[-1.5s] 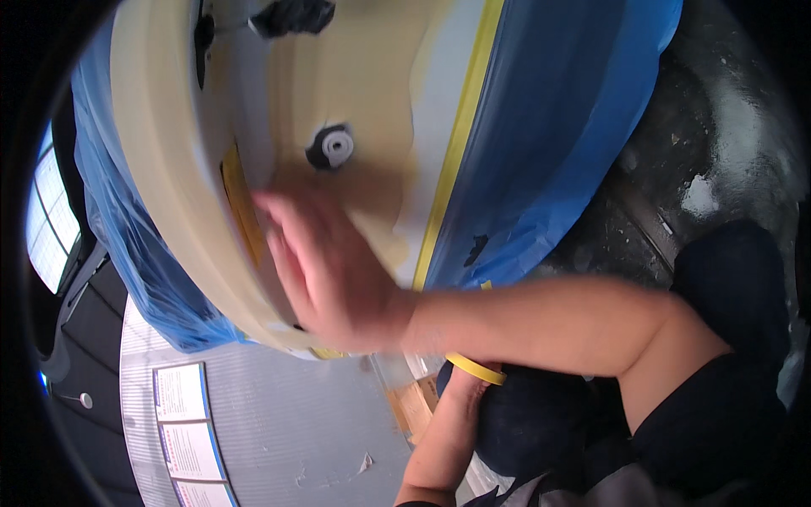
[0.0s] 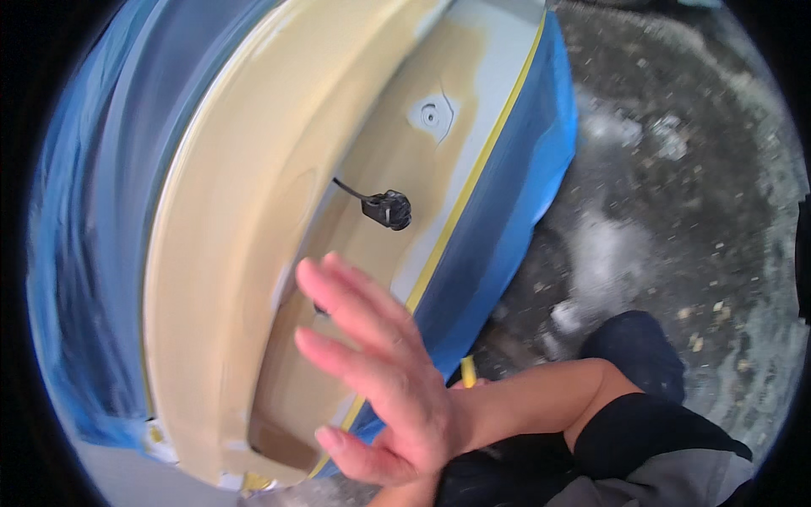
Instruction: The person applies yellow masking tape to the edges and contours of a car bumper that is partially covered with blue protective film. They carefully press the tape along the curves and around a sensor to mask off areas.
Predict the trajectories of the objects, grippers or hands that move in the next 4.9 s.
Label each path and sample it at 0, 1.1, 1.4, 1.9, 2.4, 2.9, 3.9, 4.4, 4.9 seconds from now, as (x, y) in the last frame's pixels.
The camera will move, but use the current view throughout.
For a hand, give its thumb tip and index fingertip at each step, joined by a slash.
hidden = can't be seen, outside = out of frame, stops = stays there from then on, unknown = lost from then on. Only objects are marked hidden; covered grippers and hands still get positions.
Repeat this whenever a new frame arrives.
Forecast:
yellow masking tape roll with printed core: (469, 373) (486, 326) (484, 305) (470, 191) (390, 89) outside outside outside outside
left hand: (474, 395)/(479, 384) (513, 341)/(519, 332) (453, 359)/(450, 348) (549, 218)/(501, 236) (705, 48)/(464, 229) unknown
right hand: (326, 418)/(312, 298) (305, 464)/(286, 420) (405, 462)/(323, 394) (478, 82)/(474, 84) (458, 18)/(446, 24) (420, 28)/(395, 35) (407, 25)/(386, 32) (410, 26)/(394, 34) (415, 40)/(408, 26)

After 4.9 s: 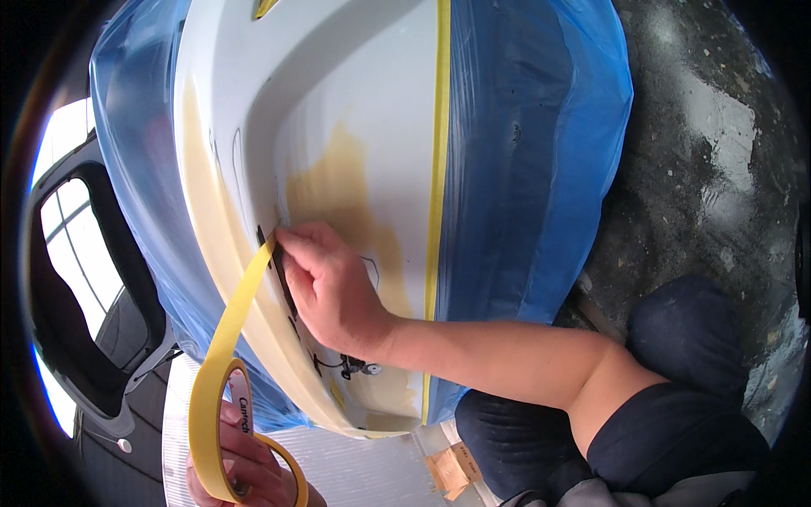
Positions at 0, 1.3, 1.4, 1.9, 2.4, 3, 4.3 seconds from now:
yellow masking tape roll with printed core: (222, 428) (302, 437) (309, 424) (293, 424) (310, 424) (327, 383) (347, 386)
left hand: outside/(249, 453) (320, 484)/(328, 470) (318, 469)/(328, 456) (322, 467)/(327, 447) (372, 493)/(345, 455) (319, 421)/(324, 395) (371, 413)/(375, 408)
right hand: (290, 257)/(279, 234) (298, 257)/(272, 232) (297, 260)/(273, 233) (292, 260)/(278, 238) (292, 265)/(272, 236) (286, 264)/(274, 239) (277, 244)/(292, 240)

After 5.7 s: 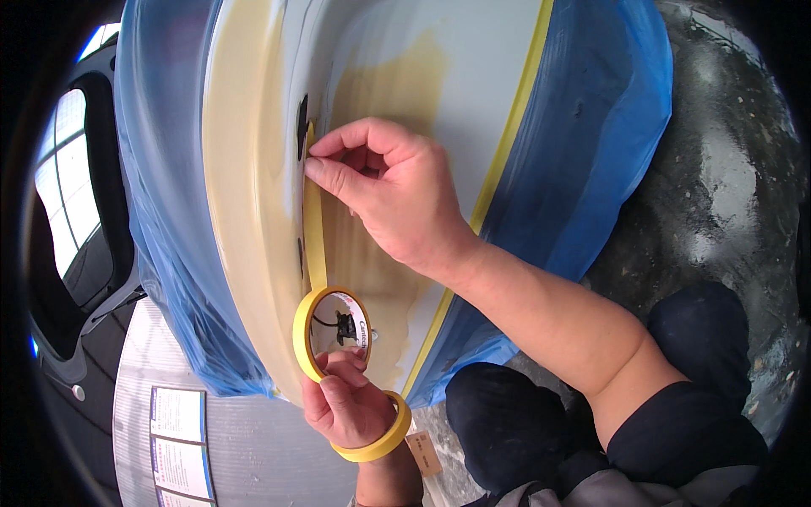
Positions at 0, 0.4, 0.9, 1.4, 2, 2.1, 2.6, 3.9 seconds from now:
yellow masking tape roll with printed core: (332, 335) (327, 333) (343, 327) (384, 277) (366, 265) (364, 276) (344, 245) (362, 247)
left hand: (314, 379)/(322, 346) (310, 379)/(316, 345) (340, 374)/(338, 342) (421, 307)/(400, 283) (375, 295)/(376, 280) (364, 300)/(370, 281) (335, 260)/(351, 237) (358, 268)/(377, 245)
right hand: (308, 168)/(314, 156) (309, 195)/(313, 184) (316, 225)/(315, 203) (327, 221)/(238, 186) (312, 177)/(225, 217) (312, 169)/(224, 216) (315, 175)/(230, 216) (310, 177)/(235, 251)

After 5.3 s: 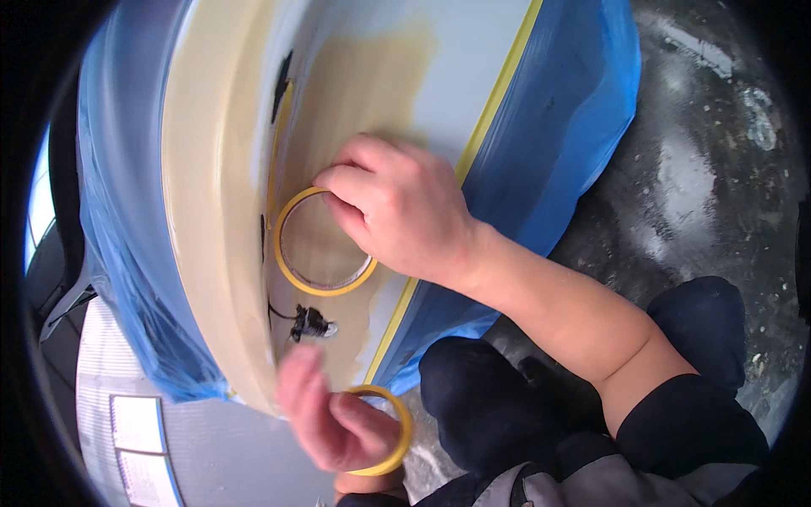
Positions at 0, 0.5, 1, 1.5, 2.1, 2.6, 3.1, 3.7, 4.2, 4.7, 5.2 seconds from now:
yellow masking tape roll with printed core: (327, 241) (330, 223) (335, 212) (333, 146) (332, 147) (358, 110) (368, 34) (381, 52) (374, 35) (372, 48) (361, 64)
left hand: (338, 379)/(291, 342) (261, 219)/(211, 158) (255, 215)/(198, 151) (257, 216)/(200, 148) (256, 202)/(194, 142) (255, 194)/(198, 132) (258, 183)/(186, 118) (262, 174)/(188, 109) (257, 159)/(192, 80) (267, 112)/(201, 29) (319, 24)/outside
right hand: (339, 192)/(332, 181) (334, 188)/(334, 187) (334, 175)/(339, 171) (342, 113)/(351, 99) (333, 112)/(341, 100) (369, 61)/(371, 55) (413, 20)/(416, 16) (397, 16)/(420, 24) (383, 11)/(388, 46) (388, 32)/(391, 78) (377, 92)/(389, 86)

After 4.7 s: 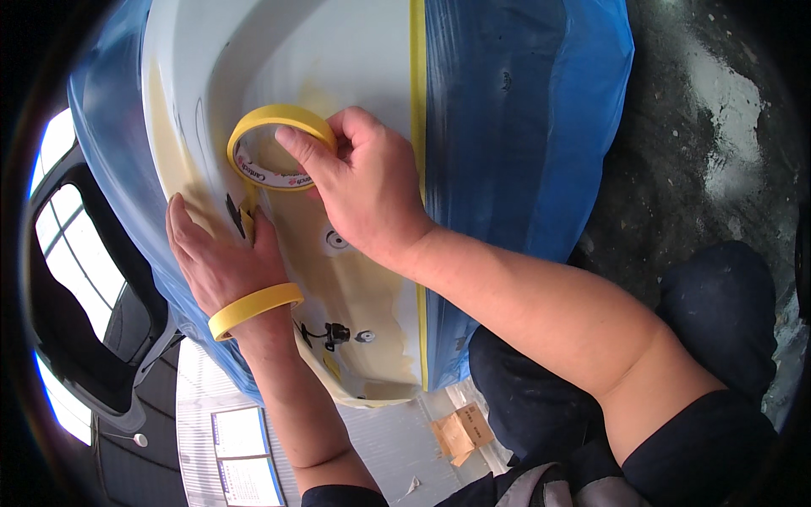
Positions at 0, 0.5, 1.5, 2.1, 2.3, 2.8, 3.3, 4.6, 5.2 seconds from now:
yellow masking tape roll with printed core: (281, 148) (282, 164) (289, 148) (245, 131) (231, 148) (224, 161) (218, 253) (271, 281) (281, 282)
left hand: (250, 210)/(170, 193) (231, 164)/(250, 114) (239, 151)/(245, 123) (227, 173)/(217, 142) (214, 200)/(199, 168) (209, 222)/(189, 187) (242, 313)/(218, 302) (264, 331)/(251, 325) (292, 332)/(280, 330)
right hand: (281, 135)/(315, 154) (301, 182)/(315, 164) (274, 262)/(262, 188) (283, 253)/(262, 196) (283, 244)/(262, 190) (283, 239)/(250, 203) (278, 227)/(251, 208) (268, 238)/(253, 207) (249, 204)/(248, 199)

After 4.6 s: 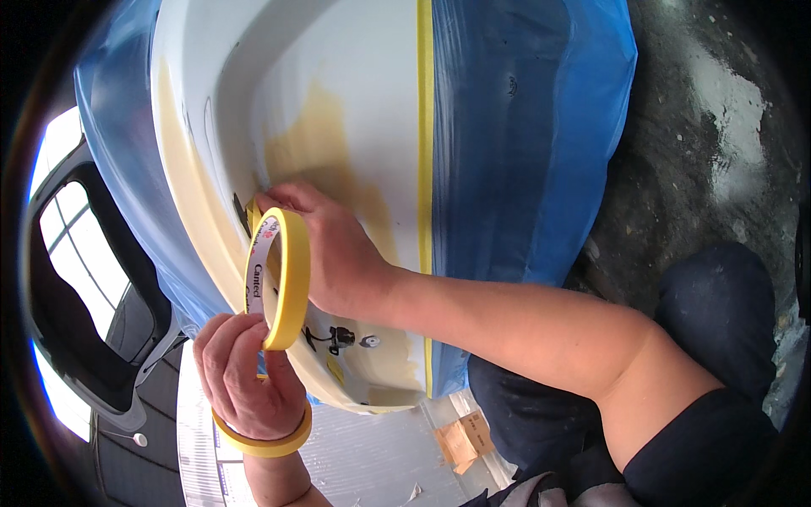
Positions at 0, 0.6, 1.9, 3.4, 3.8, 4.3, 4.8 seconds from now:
yellow masking tape roll with printed core: (276, 280) (286, 282) (323, 294) (328, 267) (326, 257) (307, 286) (297, 298)
left hand: (268, 330)/(255, 324) (297, 333)/(285, 330) (355, 331)/(349, 323) (344, 322)/(337, 309) (341, 312)/(334, 301) (328, 336)/(319, 326) (324, 344)/(312, 337)
right hand: (274, 238)/(260, 207) (256, 203)/(256, 199) (281, 203)/(274, 195) (271, 307)/(257, 233) (271, 290)/(268, 236) (284, 260)/(275, 212) (286, 241)/(263, 200)

